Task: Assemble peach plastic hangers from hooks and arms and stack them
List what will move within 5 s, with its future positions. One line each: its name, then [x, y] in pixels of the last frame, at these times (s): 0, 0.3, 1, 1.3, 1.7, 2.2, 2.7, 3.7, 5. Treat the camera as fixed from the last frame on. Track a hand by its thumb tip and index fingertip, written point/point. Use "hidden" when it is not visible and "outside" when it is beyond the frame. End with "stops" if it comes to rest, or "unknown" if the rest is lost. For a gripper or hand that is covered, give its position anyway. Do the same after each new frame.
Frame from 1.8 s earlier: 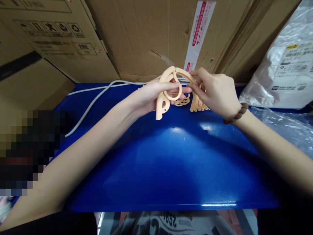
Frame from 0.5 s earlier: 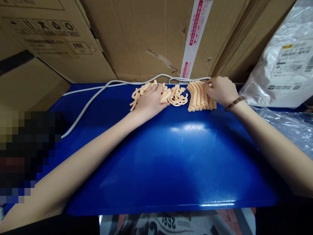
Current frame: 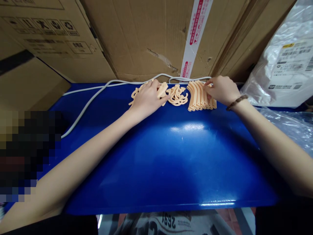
peach curved hanger arm: [162, 90] [162, 89] [190, 83] [211, 83] [215, 79] [222, 50] [209, 79] [229, 73] [215, 97]
peach plastic hanger hook: hidden hidden [174, 99] [177, 82] [178, 89] hidden hidden hidden hidden
peach forked hanger end piece: hidden [154, 101] [197, 108] [248, 61] [259, 59] [170, 86] [172, 105] [147, 79] hidden
left hand: [169, 96]/[161, 91] [162, 68]/[158, 83] [176, 79]/[172, 92] [174, 77]/[176, 85] [183, 86]/[176, 91] [180, 71]/[183, 81] [177, 100]/[180, 100] [151, 73]/[155, 80] [201, 106]/[201, 95]
right hand: [208, 88]/[205, 87] [196, 79]/[197, 84] [190, 82]/[188, 83] [202, 64]/[197, 75] [209, 61]/[201, 68] [229, 53]/[250, 40] [207, 82]/[205, 81] [222, 49]/[217, 65] [216, 98]/[210, 95]

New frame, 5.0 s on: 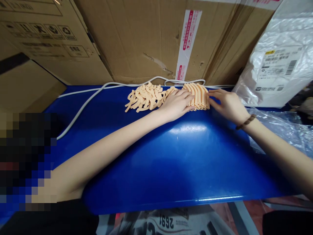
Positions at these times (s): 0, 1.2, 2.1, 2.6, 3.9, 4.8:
left hand: [194, 107]/[194, 97] [168, 140]/[166, 117] [167, 140]/[165, 119] stops
right hand: [208, 99]/[203, 96] [175, 137]/[171, 121] [175, 138]/[171, 121] [175, 139]/[170, 122] [179, 112]/[178, 107] [182, 90]/[181, 91]

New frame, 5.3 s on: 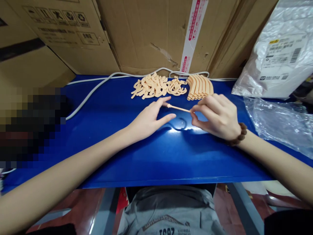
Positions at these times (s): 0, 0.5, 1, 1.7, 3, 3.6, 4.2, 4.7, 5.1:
peach plastic hanger hook: [180, 109] [181, 112] [181, 112] [176, 109] [175, 107] [159, 103] [175, 97] [182, 103] [189, 100]
peach curved hanger arm: hidden hidden hidden hidden [213, 89] [185, 105] [179, 117] stops
left hand: [175, 115]/[172, 99] [176, 111]/[177, 111] [177, 125]/[183, 114] [176, 124]/[184, 118] [176, 122]/[183, 116] [167, 106]/[167, 100] [173, 116]/[183, 108] [178, 121]/[183, 122] [175, 121]/[179, 108]
right hand: [193, 111]/[193, 111] [193, 114]/[193, 116] [191, 116]/[184, 111] [204, 96]/[201, 85] [213, 92]/[214, 88] [190, 115]/[185, 108] [183, 135]/[177, 132] [187, 118]/[175, 112] [193, 104]/[187, 103]

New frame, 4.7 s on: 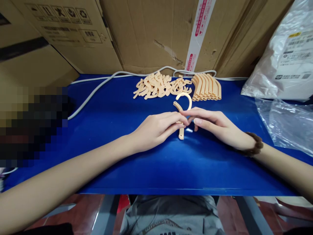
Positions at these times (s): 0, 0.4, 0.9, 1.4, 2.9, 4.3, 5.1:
peach plastic hanger hook: [187, 104] [195, 102] [197, 103] [198, 108] [196, 98] [194, 103] [196, 103]
peach curved hanger arm: [181, 120] [182, 119] [169, 133] [169, 132] [163, 114] stops
left hand: [182, 125]/[187, 126] [179, 124]/[183, 110] [179, 122]/[174, 122] [178, 125]/[165, 122] [178, 118]/[180, 115] [177, 125]/[182, 115] [176, 123]/[181, 115]
right hand: [192, 121]/[179, 114] [199, 106]/[192, 104] [194, 114]/[195, 113] [192, 118]/[192, 114] [189, 106]/[190, 102] [188, 114]/[191, 105] [187, 115]/[195, 106]

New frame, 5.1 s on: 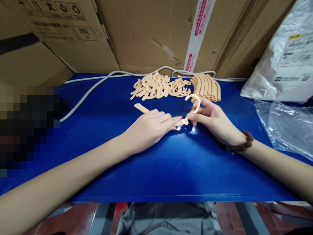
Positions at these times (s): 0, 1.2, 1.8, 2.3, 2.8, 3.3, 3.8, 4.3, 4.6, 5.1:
peach plastic hanger hook: [196, 106] [196, 108] [195, 108] [179, 97] [168, 96] [169, 97] [168, 96] [168, 96] [168, 97] [170, 98]
peach curved hanger arm: [160, 118] [161, 119] [159, 118] [161, 124] [156, 129] stops
peach curved hanger arm: hidden hidden hidden [217, 89] [224, 96] [229, 100] [212, 93] [196, 123] [194, 125] [189, 116]
left hand: [175, 127]/[180, 118] [176, 129]/[179, 121] [176, 126]/[179, 119] [179, 122]/[177, 119] [172, 111]/[173, 115] [174, 111]/[173, 117] [173, 111]/[173, 116] [174, 113]/[171, 119] stops
right hand: [186, 118]/[195, 108] [185, 118]/[186, 97] [183, 118]/[185, 99] [214, 86]/[213, 76] unknown

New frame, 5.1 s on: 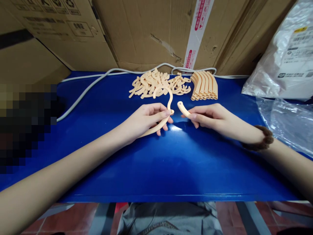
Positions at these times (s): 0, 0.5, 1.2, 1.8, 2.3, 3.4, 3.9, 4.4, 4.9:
peach plastic hanger hook: [170, 95] [174, 97] [175, 97] [177, 98] [178, 102] [177, 100] [177, 101] [178, 104] [176, 101]
peach curved hanger arm: [189, 114] [186, 121] [186, 123] [187, 122] [186, 123] [185, 123] [186, 124] [186, 125] [184, 127]
left hand: [175, 112]/[172, 118] [174, 113]/[174, 118] [174, 110]/[177, 116] [176, 113]/[180, 116] [177, 118]/[181, 119] [176, 116]/[181, 115] [176, 117]/[181, 117] [176, 118]/[181, 120] [176, 117]/[179, 118]
right hand: [188, 117]/[193, 127] [187, 125]/[184, 129] [185, 125]/[186, 126] [185, 124]/[187, 124] [184, 124]/[186, 125] [185, 124]/[183, 126] [184, 126]/[182, 128] [183, 128]/[179, 128] [182, 128]/[180, 130]

